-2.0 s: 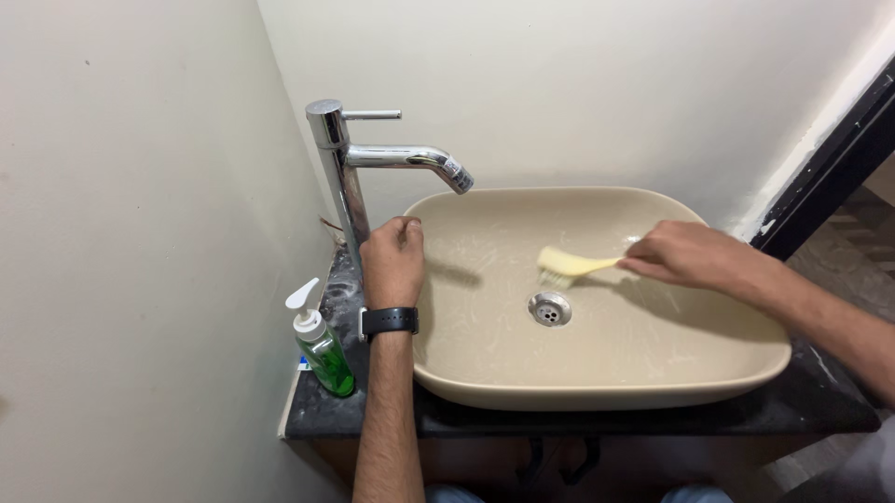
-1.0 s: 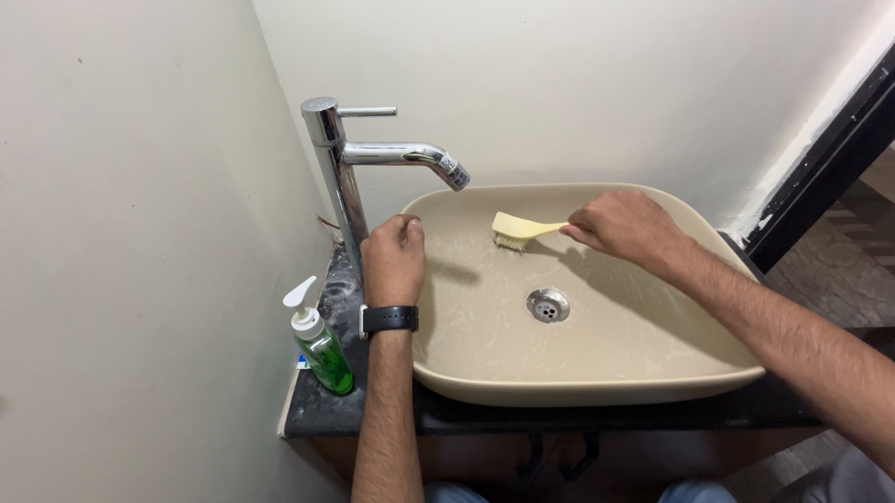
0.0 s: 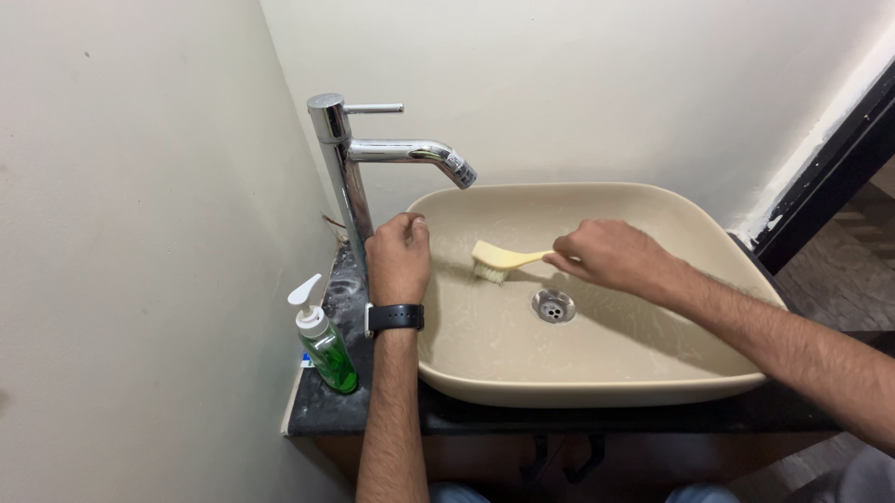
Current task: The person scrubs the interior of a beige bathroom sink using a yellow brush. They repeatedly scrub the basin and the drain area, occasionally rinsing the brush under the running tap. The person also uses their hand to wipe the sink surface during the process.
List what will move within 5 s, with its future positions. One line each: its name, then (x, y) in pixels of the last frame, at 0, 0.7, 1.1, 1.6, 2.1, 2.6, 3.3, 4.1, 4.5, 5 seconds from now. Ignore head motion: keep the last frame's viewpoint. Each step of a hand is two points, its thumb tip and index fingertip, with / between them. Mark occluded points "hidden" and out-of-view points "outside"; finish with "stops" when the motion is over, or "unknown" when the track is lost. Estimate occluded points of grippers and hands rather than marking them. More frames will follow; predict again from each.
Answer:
yellow scrub brush: (526, 257) (479, 296) (501, 236) (508, 242) (492, 263) (515, 259) (634, 229) (538, 223) (670, 223) (675, 222)
right hand: (550, 268)/(573, 270) (510, 292)/(537, 277) (519, 247)/(547, 243) (525, 250)/(554, 245) (516, 268)/(542, 264) (543, 262)/(553, 261) (661, 236)/(669, 230) (554, 230)/(571, 227) (704, 230)/(721, 232) (709, 228)/(723, 224)

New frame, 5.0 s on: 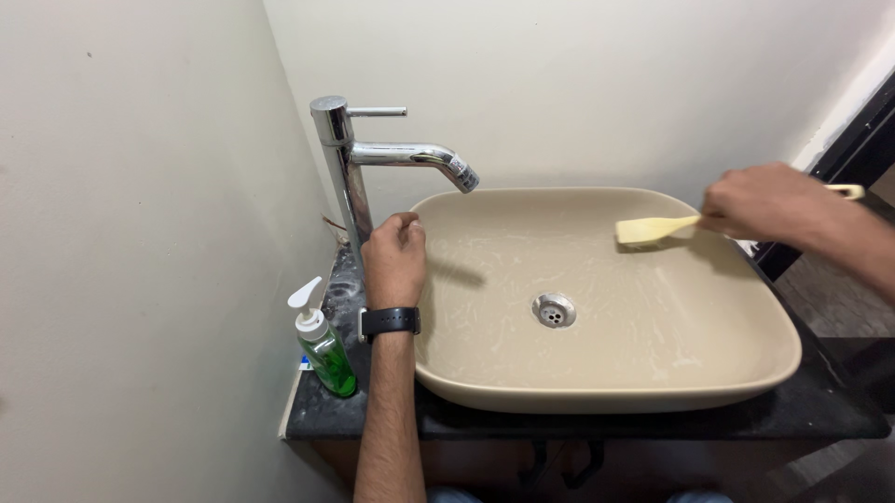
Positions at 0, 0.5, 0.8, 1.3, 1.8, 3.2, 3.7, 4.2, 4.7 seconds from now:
yellow scrub brush: (677, 224) (756, 314) (689, 234) (689, 215) (624, 210) (602, 254) (575, 214) stops
left hand: (415, 221)/(414, 215) (415, 221)/(413, 215) (415, 221)/(413, 215) (414, 220)/(414, 216) (415, 221)/(413, 215) (418, 217)/(420, 221) (438, 77)/(421, 91) (427, 107)/(413, 120) (405, 121)/(432, 102)
right hand: (711, 230)/(725, 226) (796, 314)/(817, 308) (720, 234)/(744, 230) (728, 223)/(728, 214) (659, 213)/(657, 206) (632, 242)/(633, 252) (598, 221)/(605, 219) stops

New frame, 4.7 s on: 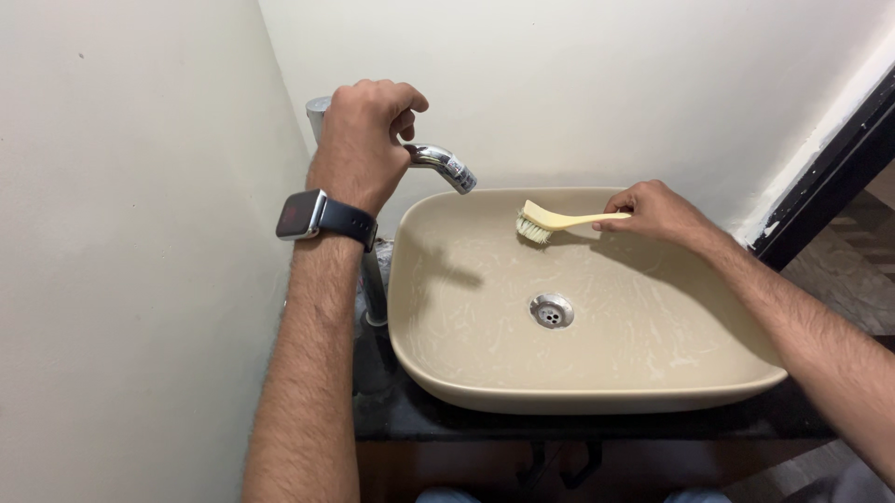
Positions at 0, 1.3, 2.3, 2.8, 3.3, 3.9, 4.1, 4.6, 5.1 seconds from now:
yellow scrub brush: (576, 219) (575, 224) (540, 250) (537, 257) (512, 336) (499, 330) (581, 346) (507, 352) (719, 339)
left hand: (396, 127)/(423, 108) (379, 112)/(387, 113) (398, 111)/(411, 109) (448, 197)/(447, 177) (404, 232)/(399, 232) (413, 226)/(408, 256) (413, 225)/(408, 254) (409, 210)/(415, 253) (402, 209)/(417, 252)
right hand: (601, 229)/(607, 226) (598, 233)/(607, 233) (561, 257)/(565, 256) (561, 267)/(574, 270) (543, 327)/(551, 331) (523, 329)/(540, 334) (619, 338)/(614, 333) (547, 342)/(560, 347) (737, 303)/(747, 296)

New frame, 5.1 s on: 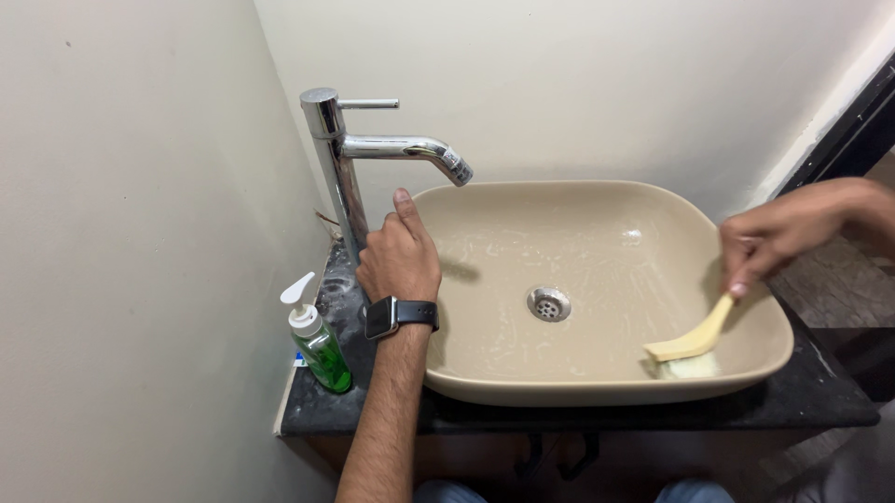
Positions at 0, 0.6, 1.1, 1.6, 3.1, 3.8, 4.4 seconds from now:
yellow scrub brush: (712, 324) (548, 338) (658, 327) (491, 330) (488, 338) (453, 234) (460, 295)
left hand: (403, 194)/(417, 238) (393, 191)/(411, 241) (391, 192)/(412, 239) (384, 190)/(404, 225) (363, 193)/(398, 236) (363, 194)/(395, 237) (366, 190)/(404, 240)
right hand: (730, 289)/(740, 283) (580, 316)/(592, 338) (680, 298)/(704, 310) (522, 322)/(528, 342) (514, 330)/(522, 338) (465, 238)/(471, 255) (483, 297)/(489, 318)

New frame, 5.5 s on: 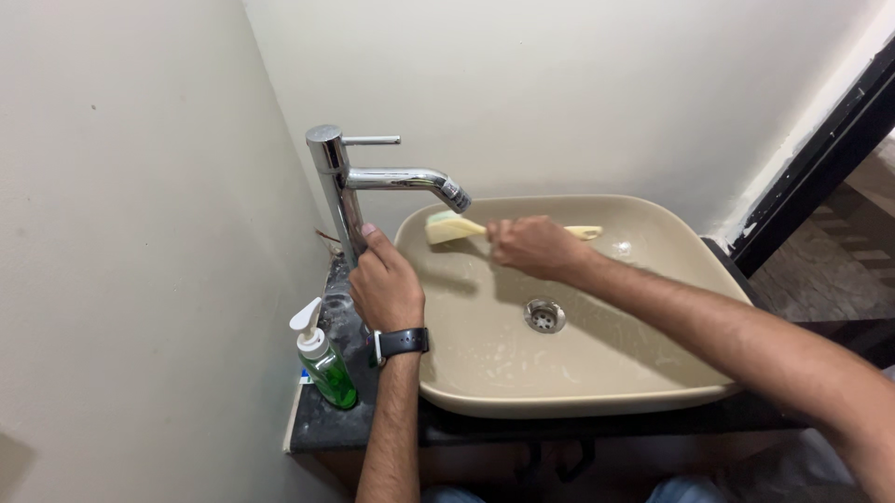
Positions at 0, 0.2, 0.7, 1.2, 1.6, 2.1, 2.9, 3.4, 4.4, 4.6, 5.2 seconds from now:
yellow scrub brush: (475, 229) (557, 233) (499, 229) (643, 229) (483, 232) (642, 226) (718, 268) (664, 226) (698, 273) (724, 315) (700, 300)
right hand: (500, 238)/(509, 226) (584, 239)/(582, 224) (527, 238)/(523, 225) (683, 244)/(657, 223) (513, 235)/(521, 226) (682, 242)/(672, 223) (745, 262)/(747, 256) (705, 234)/(711, 218) (730, 274)/(736, 259) (745, 307)/(756, 297) (729, 294)/(743, 285)

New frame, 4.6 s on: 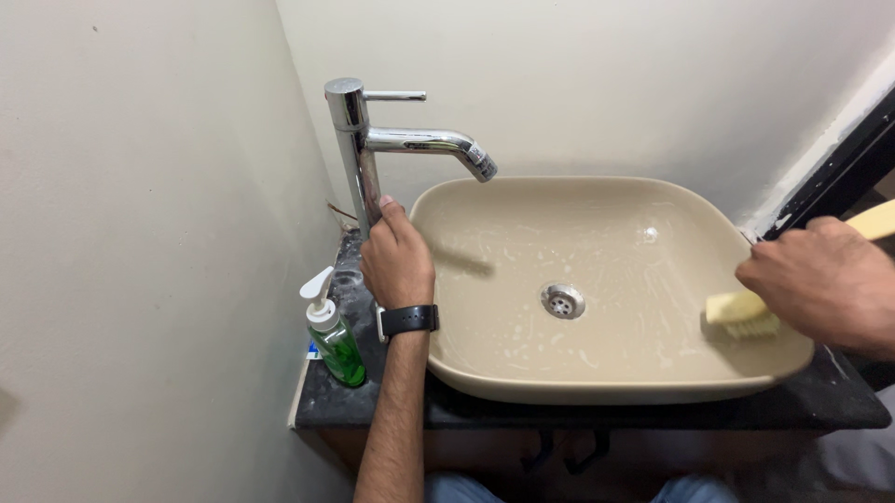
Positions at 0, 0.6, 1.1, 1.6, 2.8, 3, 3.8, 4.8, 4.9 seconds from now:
yellow scrub brush: (752, 303) (725, 287) (691, 266) (703, 225) (657, 224) (711, 259) (721, 273) (749, 305) (756, 328)
left hand: (388, 197)/(411, 225) (387, 198)/(413, 227) (419, 200)/(429, 233) (736, 234)/(677, 284) (652, 261)/(652, 255) (701, 295)/(700, 291) (760, 332)/(744, 328) (835, 346)/(785, 378) (821, 368)/(788, 380)
right hand: (776, 295)/(789, 286) (758, 282)/(774, 274) (734, 269)/(726, 251) (657, 360)/(628, 315) (822, 311)/(777, 269) (814, 305)/(769, 271) (808, 301)/(765, 269) (827, 313)/(744, 329) (825, 313)/(744, 344)

